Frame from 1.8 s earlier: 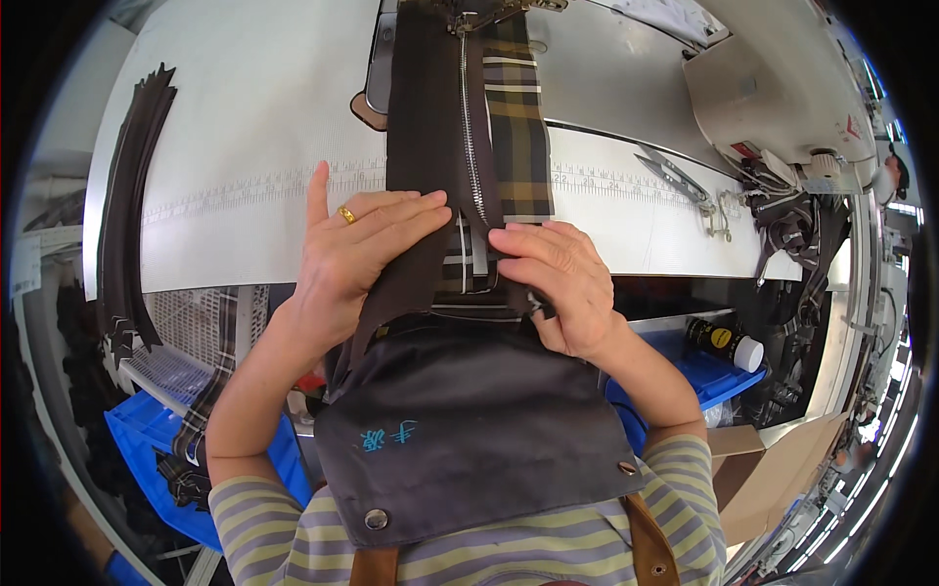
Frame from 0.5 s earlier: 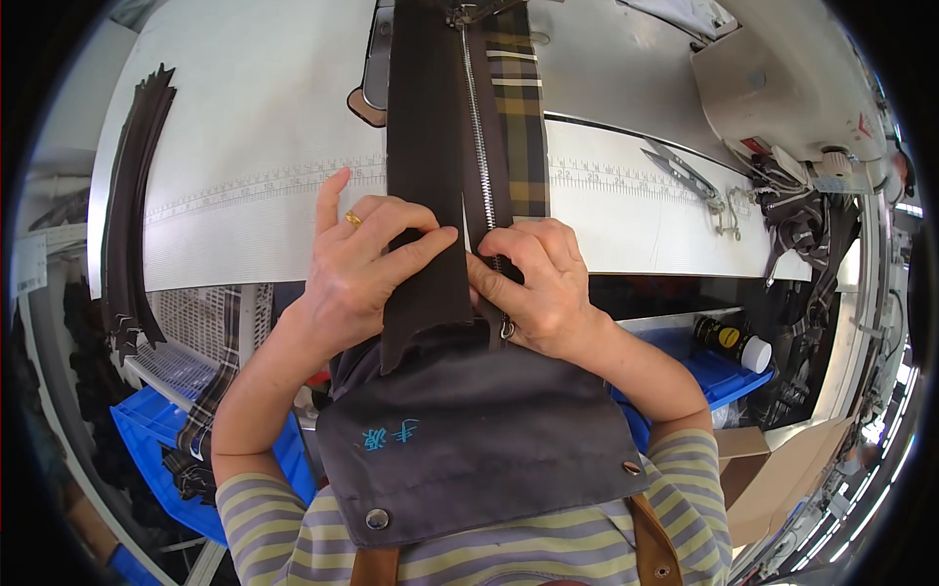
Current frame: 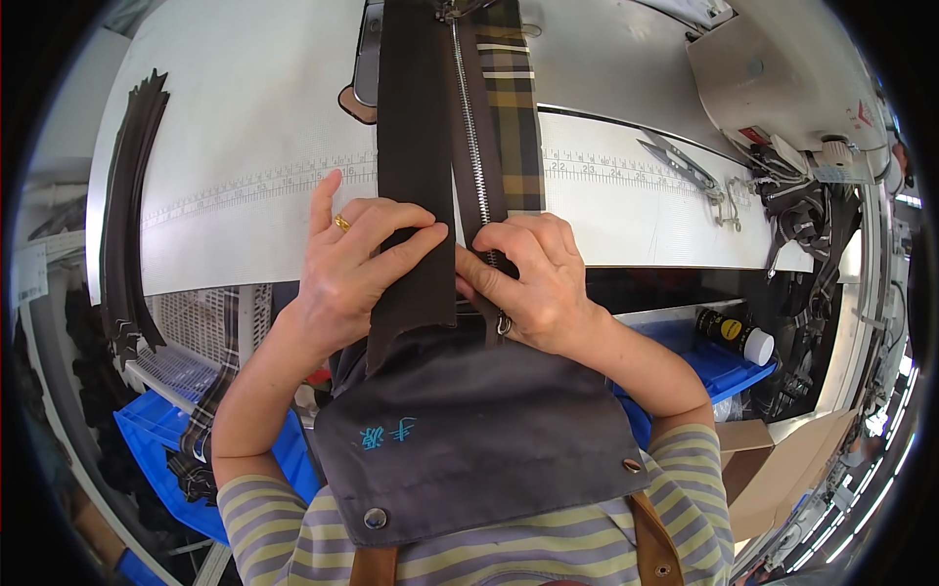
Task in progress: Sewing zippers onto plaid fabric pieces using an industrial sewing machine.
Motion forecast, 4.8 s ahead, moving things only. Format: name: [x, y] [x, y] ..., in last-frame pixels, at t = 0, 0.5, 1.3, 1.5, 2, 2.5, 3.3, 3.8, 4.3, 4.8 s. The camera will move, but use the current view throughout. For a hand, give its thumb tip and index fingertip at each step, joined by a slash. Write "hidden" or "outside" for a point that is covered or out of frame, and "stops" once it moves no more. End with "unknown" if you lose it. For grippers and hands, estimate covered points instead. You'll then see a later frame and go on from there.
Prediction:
plaid fabric piece: [515, 144] [511, 153] [508, 163] [508, 161] [504, 127] [506, 144] [508, 122] [504, 100] [455, 179] [455, 150]
brown zipper with metal teeth: [477, 161] [469, 171] [461, 176] [460, 173] [460, 144] [457, 148] [461, 140] [457, 89] [455, 56] [455, 40]
dark brown fabric strip: [415, 161] [414, 171] [416, 177] [416, 175] [418, 161] [417, 162] [422, 164] [422, 150] [430, 114] [415, 30]
left hand: [418, 270]/[433, 229] [388, 267]/[433, 230] [410, 274]/[436, 233] [414, 278]/[436, 235] [379, 283]/[431, 245] [429, 114]/[441, 64] [434, 115]/[446, 53] [435, 112]/[445, 50] [430, 90]/[440, 50] [426, 86]/[444, 54]
right hand: [463, 288]/[457, 253] [488, 298]/[476, 281] [474, 311]/[463, 290] [474, 311]/[462, 290] [482, 280]/[457, 222] [483, 301]/[453, 265] [479, 292]/[452, 227] [475, 215]/[454, 162] [469, 134]/[451, 92] [486, 110]/[457, 73]

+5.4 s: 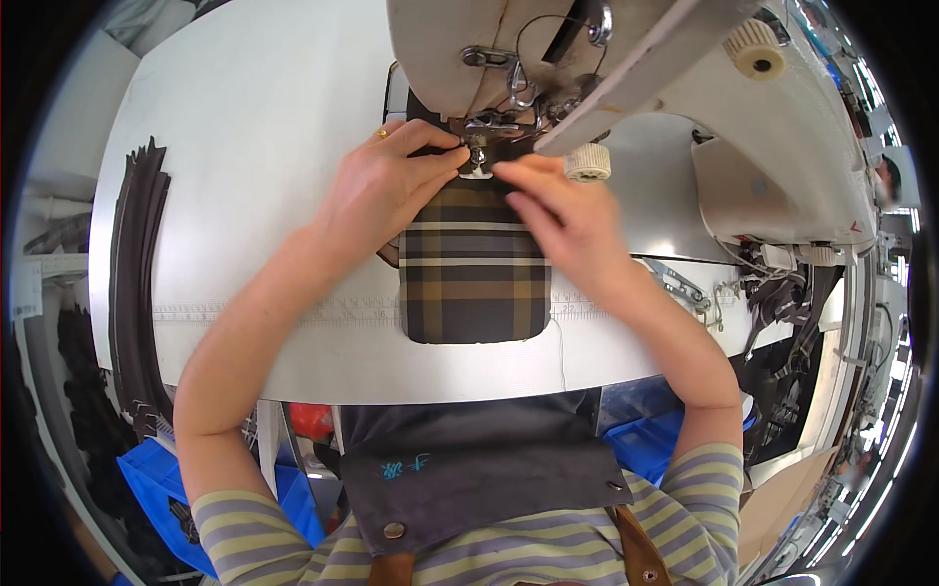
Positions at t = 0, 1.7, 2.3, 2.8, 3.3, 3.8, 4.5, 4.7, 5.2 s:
plaid fabric piece: [474, 249] [468, 249] [465, 249] [461, 214] [469, 211] [468, 214] [468, 247] [467, 247] [459, 246]
left hand: [447, 172]/[462, 155] [440, 174]/[455, 155] [450, 160]/[458, 145] [448, 150]/[452, 141] [444, 147]/[446, 141] [448, 150]/[451, 145] [440, 168]/[454, 157] [435, 174]/[451, 164] [423, 172]/[452, 165]
right hand: [519, 196]/[503, 160] [508, 166]/[502, 165] [492, 186]/[474, 164] [461, 291]/[457, 256] [484, 283]/[477, 264] [477, 296]/[470, 273] [502, 160]/[486, 141] [501, 176]/[482, 156] [515, 195]/[477, 168]

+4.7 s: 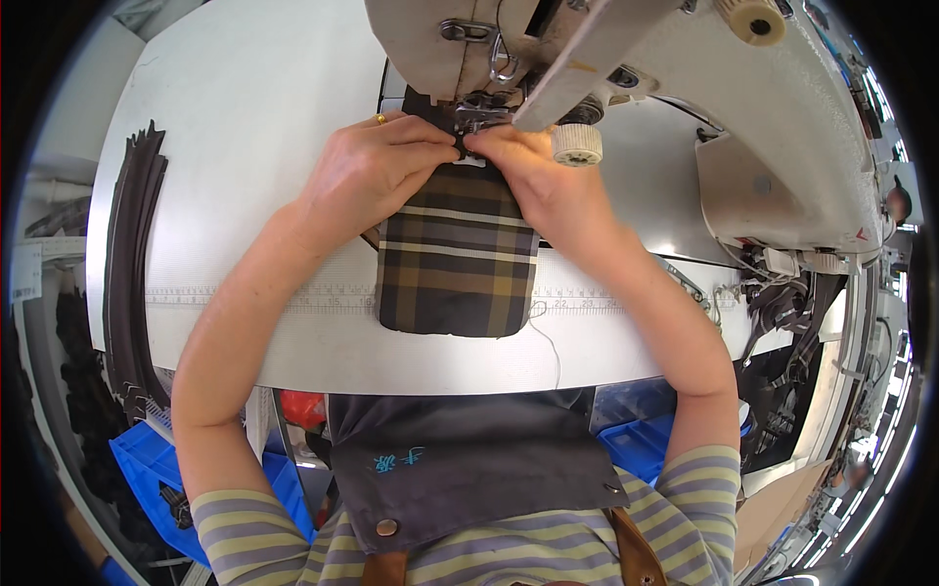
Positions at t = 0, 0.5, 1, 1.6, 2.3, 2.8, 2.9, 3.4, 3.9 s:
plaid fabric piece: [459, 237] [452, 236] [454, 221] [464, 215] [455, 215] [458, 213] [457, 221] [453, 212] [364, 121]
brown zipper with metal teeth: [471, 144] [471, 140] hidden hidden hidden hidden hidden hidden [231, 89]
dark brown fabric strip: [425, 107] [425, 108] hidden hidden hidden hidden hidden hidden [235, 131]
left hand: [430, 163]/[446, 153] [418, 160]/[448, 153] [415, 142]/[448, 137] [424, 141]/[452, 136] [417, 142]/[444, 136] [415, 144]/[442, 138] [413, 145]/[439, 141] [460, 9]/outside [163, 135]/[173, 107]
right hand: [498, 166]/[478, 145] [511, 186]/[473, 157] [506, 168]/[476, 141] [899, 210]/[900, 208] [873, 258]/[867, 240] [869, 278]/[867, 268] [873, 300]/[875, 284] [496, 258]/[489, 209] [499, 239]/[499, 186]

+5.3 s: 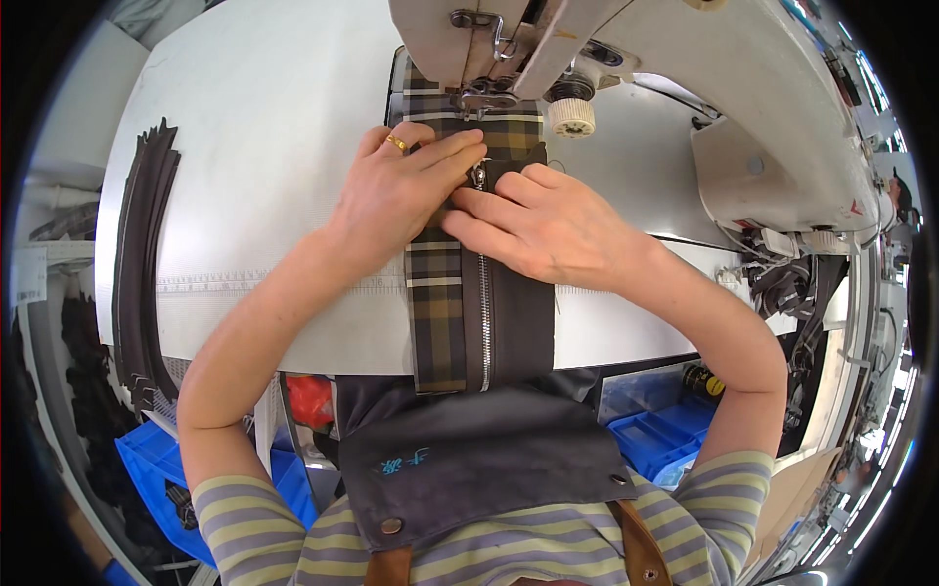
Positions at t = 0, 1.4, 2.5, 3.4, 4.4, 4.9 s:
plaid fabric piece: [437, 264] [428, 243] stops
brown zipper with metal teeth: [484, 286] [477, 264] [478, 270] [473, 269] [475, 267] [474, 258]
dark brown fabric strip: [522, 308] [511, 277] stops
left hand: [444, 180]/[477, 146] [441, 184]/[444, 152] [444, 164]/[453, 131] [443, 170]/[445, 137] [449, 177]/[460, 146] [447, 182]/[453, 155]
right hand: [494, 234]/[487, 222] [498, 184]/[483, 162] [502, 174]/[491, 154] [497, 167]/[484, 145] [503, 173]/[492, 158] [499, 186]/[501, 167]

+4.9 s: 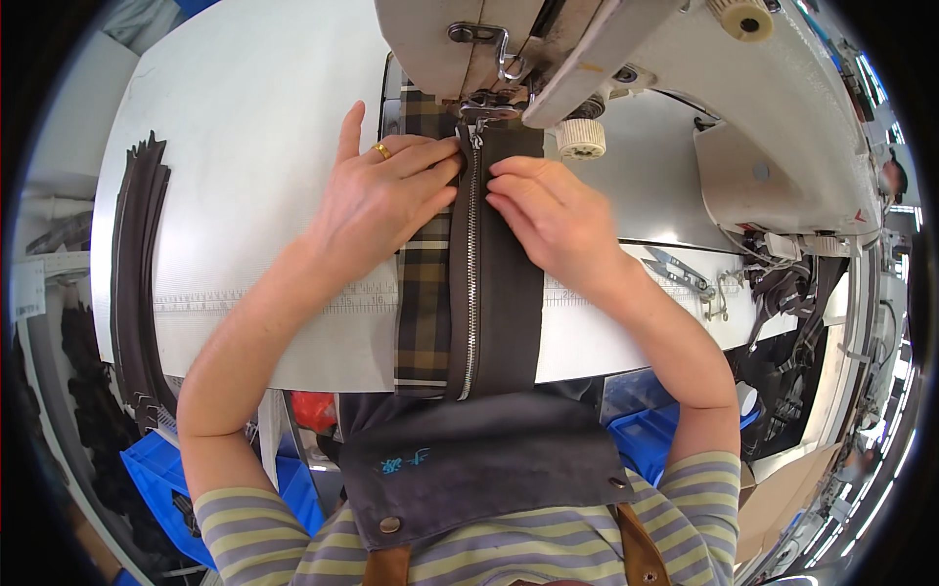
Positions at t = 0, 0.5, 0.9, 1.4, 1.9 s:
plaid fabric piece: [425, 261] [424, 273] [422, 264] [417, 263] [448, 219]
brown zipper with metal teeth: [474, 271] [470, 272] [470, 271] [463, 268] [495, 282]
dark brown fabric strip: [511, 286] [508, 291] [508, 293] [500, 290] [521, 302]
left hand: [444, 192]/[449, 164] [438, 217]/[447, 192] [438, 193]/[450, 161] [437, 176]/[445, 149] [189, 198]/[173, 183]
right hand: [498, 196]/[500, 176] [477, 210]/[471, 170] [474, 216]/[470, 170] [476, 209]/[465, 168] [499, 201]/[482, 165]

